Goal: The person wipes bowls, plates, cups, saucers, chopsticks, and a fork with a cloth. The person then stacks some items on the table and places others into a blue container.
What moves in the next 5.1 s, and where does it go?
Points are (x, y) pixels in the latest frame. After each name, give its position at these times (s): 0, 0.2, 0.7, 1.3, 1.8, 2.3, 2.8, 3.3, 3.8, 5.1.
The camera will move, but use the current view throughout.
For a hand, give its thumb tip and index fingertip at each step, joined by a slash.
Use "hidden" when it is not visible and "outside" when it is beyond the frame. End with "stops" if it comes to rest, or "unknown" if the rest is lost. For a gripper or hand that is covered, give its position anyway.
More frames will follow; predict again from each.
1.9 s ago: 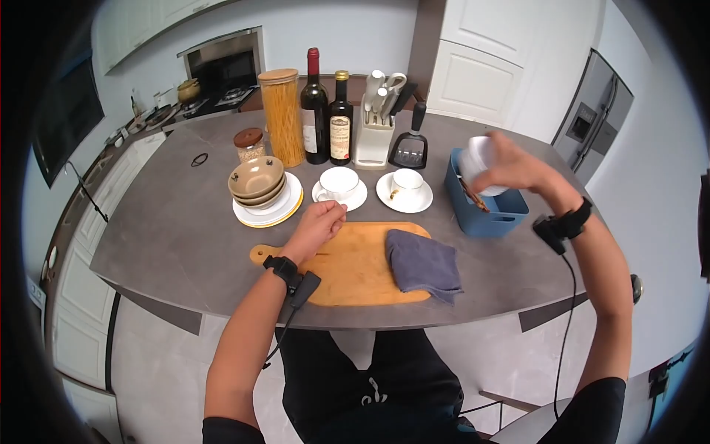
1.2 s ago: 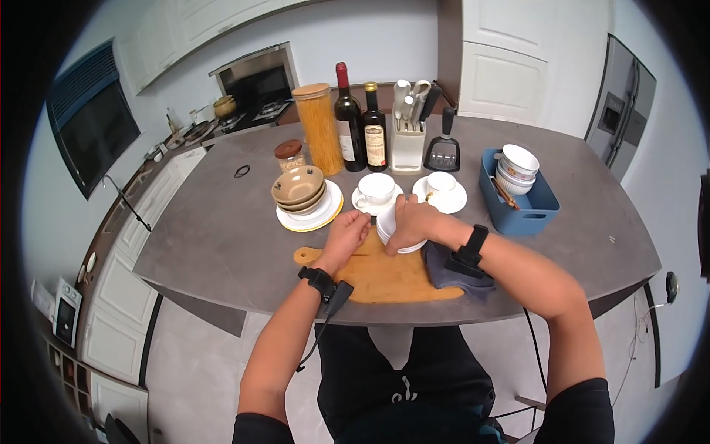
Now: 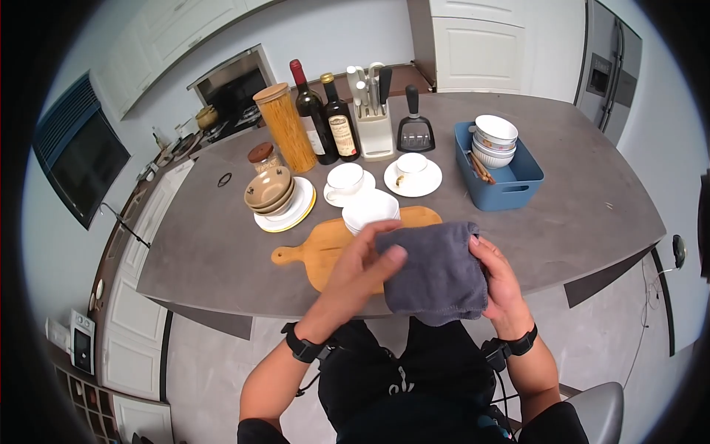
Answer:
gray-blue cloth: (433, 272) (428, 272) (443, 249) (450, 225) (383, 227) (382, 272) (397, 302) (388, 254) (416, 216) (427, 257)
small white squarish bowl: (371, 208) (371, 208) (371, 209) (382, 215) (374, 261) (361, 214) (366, 248) (357, 232) (373, 256) (424, 200)
left hand: (390, 237)/(392, 224) (415, 255)/(411, 238) (371, 236)/(375, 227) (367, 226)/(366, 210) (373, 278)/(374, 257) (364, 256)/(362, 235) (381, 257)/(355, 216) (323, 235)/(360, 218) (317, 235)/(370, 224) (348, 238)/(358, 207)
right hand: (474, 236)/(449, 233) (469, 252)/(438, 244) (462, 236)/(451, 226) (450, 236)/(449, 207) (367, 234)/(365, 212) (383, 249)/(364, 244) (380, 262)/(377, 269) (357, 287)/(352, 249) (431, 216)/(404, 184) (442, 189)/(447, 205)

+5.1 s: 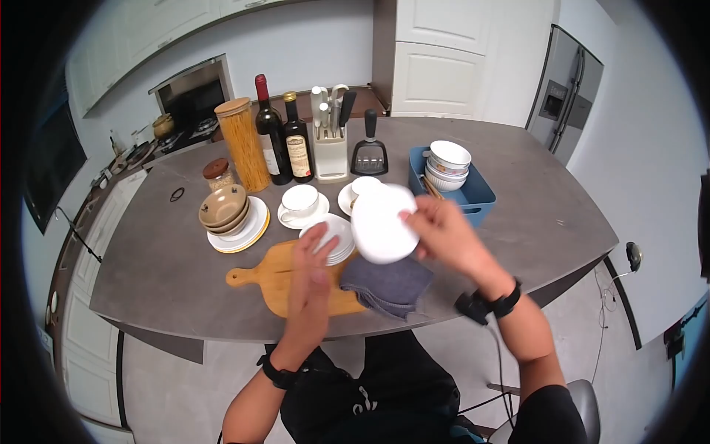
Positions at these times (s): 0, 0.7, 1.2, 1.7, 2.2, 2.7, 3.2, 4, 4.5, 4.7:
gray-blue cloth: (387, 284) (387, 284) (387, 284) (387, 284) (387, 284) (387, 284) (384, 271) (368, 225) (362, 210) (386, 216)
small white squarish bowl: (384, 223) (460, 197) stops
small white squarish bowl: (331, 236) (331, 236) (331, 236) (331, 236) (331, 236) (328, 233) (330, 227) (326, 209) (346, 228) (342, 198)
left hand: (313, 261)/(320, 229) (290, 273)/(285, 250) (319, 266)/(319, 250) (330, 271)/(331, 251) (331, 272)/(332, 249) (326, 259)/(333, 249) (327, 248)/(331, 239) (318, 242)/(320, 229) (345, 268)/(346, 253) (333, 256)/(329, 245)
right hand: (402, 212)/(406, 228) (471, 199)/(479, 201) (451, 170)/(457, 169) (455, 172)/(463, 169) (453, 205)/(459, 200) (443, 173)/(452, 169) (361, 326)/(369, 273) (356, 263)/(359, 217) (357, 218)/(351, 192) (378, 215)/(364, 216)

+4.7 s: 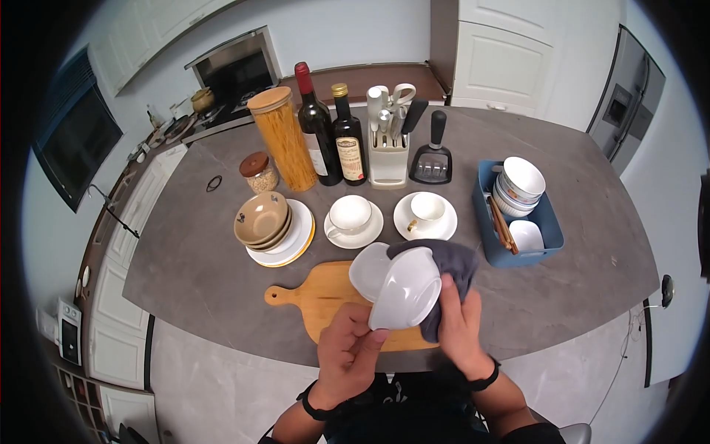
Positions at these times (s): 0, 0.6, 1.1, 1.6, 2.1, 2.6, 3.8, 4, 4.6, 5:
gray-blue cloth: (449, 275) (415, 265) (419, 258) (410, 341) (413, 366) (384, 323) (438, 318) stops
small white squarish bowl: (406, 289) (390, 309) (389, 303) (406, 269) (383, 303) (363, 293) (483, 279) (547, 214) (528, 232) (524, 235)
left hand: (385, 327)/(382, 316) (372, 348)/(372, 329) (377, 345)/(372, 334) (400, 322)/(407, 297) (342, 302)/(371, 276) (365, 321)/(363, 280) (387, 354)/(397, 291) (374, 343)/(386, 291) (366, 324)/(380, 293) (370, 318)/(378, 292)
right hand: (441, 279)/(424, 267) (412, 275)/(388, 260) (408, 278)/(390, 264) (429, 305)/(405, 294) (412, 327)/(398, 324) (386, 365)/(374, 336) (520, 268)/(512, 270) (570, 198)/(570, 197) (545, 218)/(541, 217) (539, 222)/(538, 222)

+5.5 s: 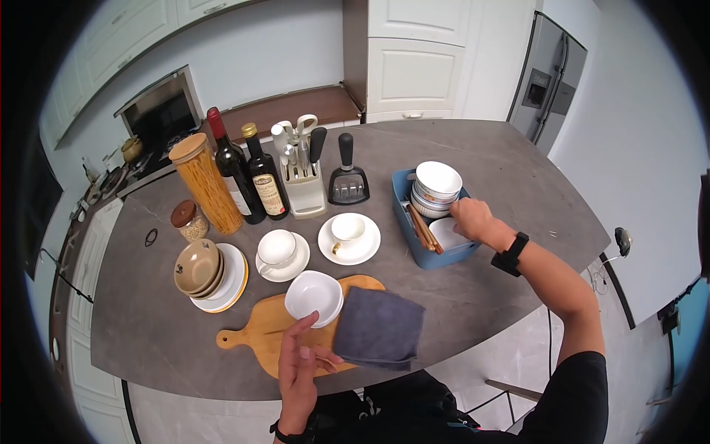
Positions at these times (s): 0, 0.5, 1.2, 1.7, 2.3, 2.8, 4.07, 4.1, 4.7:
gray-blue cloth: (378, 327) (378, 327) (370, 323) (398, 316) (363, 298) (363, 350) (350, 363) (361, 353) (359, 328)
small white squarish bowl: (314, 296) (314, 296) (313, 298) (304, 311) (335, 327) (336, 303) (292, 342) (287, 342) (324, 339)
left hand: (301, 343)/(311, 320) (301, 348)/(303, 322) (309, 327)/(312, 316) (295, 328)/(291, 311) (333, 360)/(331, 346) (348, 349)/(351, 333) (255, 344)/(282, 318) (245, 343)/(274, 317) (279, 343)/(319, 326)
right hand: (458, 224)/(459, 218) (459, 225)/(457, 220) (370, 380)/(365, 326) (400, 337)/(395, 311) (366, 296)/(343, 295) (363, 320)/(343, 317) (385, 328)/(369, 322) (399, 315)/(383, 309) (375, 329)/(370, 306)

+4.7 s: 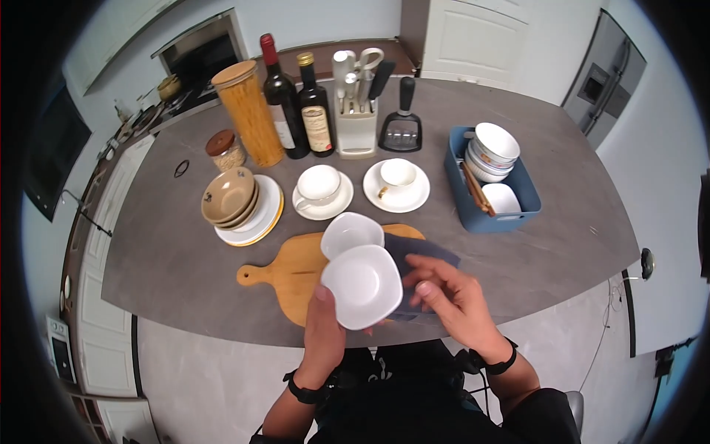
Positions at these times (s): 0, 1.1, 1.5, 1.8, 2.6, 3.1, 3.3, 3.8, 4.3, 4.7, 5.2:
gray-blue cloth: (419, 266) (419, 266) (419, 266) (419, 266) (369, 292) (407, 258) (394, 279) (402, 300) (413, 276) (354, 313) (436, 247)
small white squarish bowl: (362, 286) (499, 199) stops
small white squarish bowl: (353, 232) (353, 232) (353, 232) (350, 241) (360, 261) (368, 276) (352, 264) (367, 266) (336, 291) (330, 278) (315, 293)
left hand: (311, 284)/(355, 271) (359, 307)/(351, 265) (353, 284)/(349, 257) (350, 276)/(353, 262) (375, 301)/(364, 274) (373, 315)/(367, 307) (363, 304)/(360, 299) (379, 310)/(360, 282) (289, 290)/(338, 264) (301, 302)/(333, 277) (269, 291)/(322, 270)
right hand: (419, 283)/(417, 257) (518, 198)/(521, 190) (513, 202)/(518, 192) (476, 215)/(489, 213) (372, 333)/(362, 284) (416, 252)/(391, 251) (400, 265)/(380, 274) (395, 271)/(379, 271) (391, 301)/(396, 260) (363, 347)/(348, 312) (431, 263)/(444, 228)

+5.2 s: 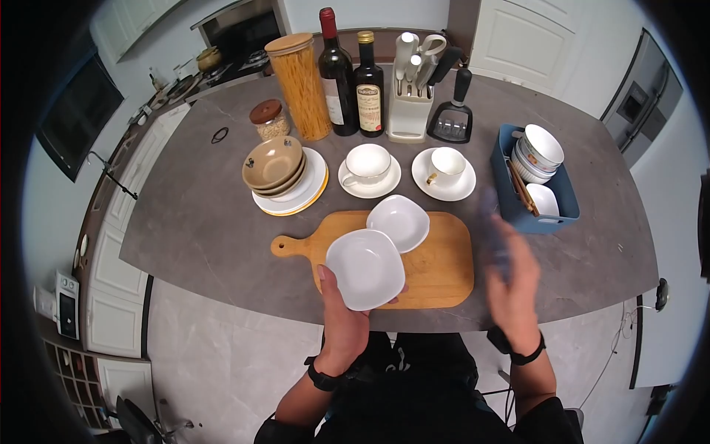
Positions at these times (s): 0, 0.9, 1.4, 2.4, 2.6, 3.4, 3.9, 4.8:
gray-blue cloth: (490, 235) (465, 270) (465, 270) (454, 266) (456, 284) (454, 249) (445, 298) (468, 266)
small white squarish bowl: (365, 269) (563, 173) (545, 200) stops
small white squarish bowl: (398, 222) (398, 222) (398, 222) (398, 225) (393, 221) (403, 243) (428, 235) (407, 288)
left hand: (314, 262)/(369, 247) (401, 298)/(409, 252) (400, 285)/(395, 241) (387, 256)/(396, 244) (375, 243)/(379, 232) (395, 280)/(382, 263) (415, 287)/(429, 266) (383, 301)/(398, 253)
right hand: (481, 252)/(497, 218) (582, 176)/(584, 175) (565, 202)/(566, 197) (438, 314)/(447, 263) (463, 318)/(449, 282) (457, 237)/(430, 242) (446, 254)/(427, 250) (451, 276)/(459, 232)

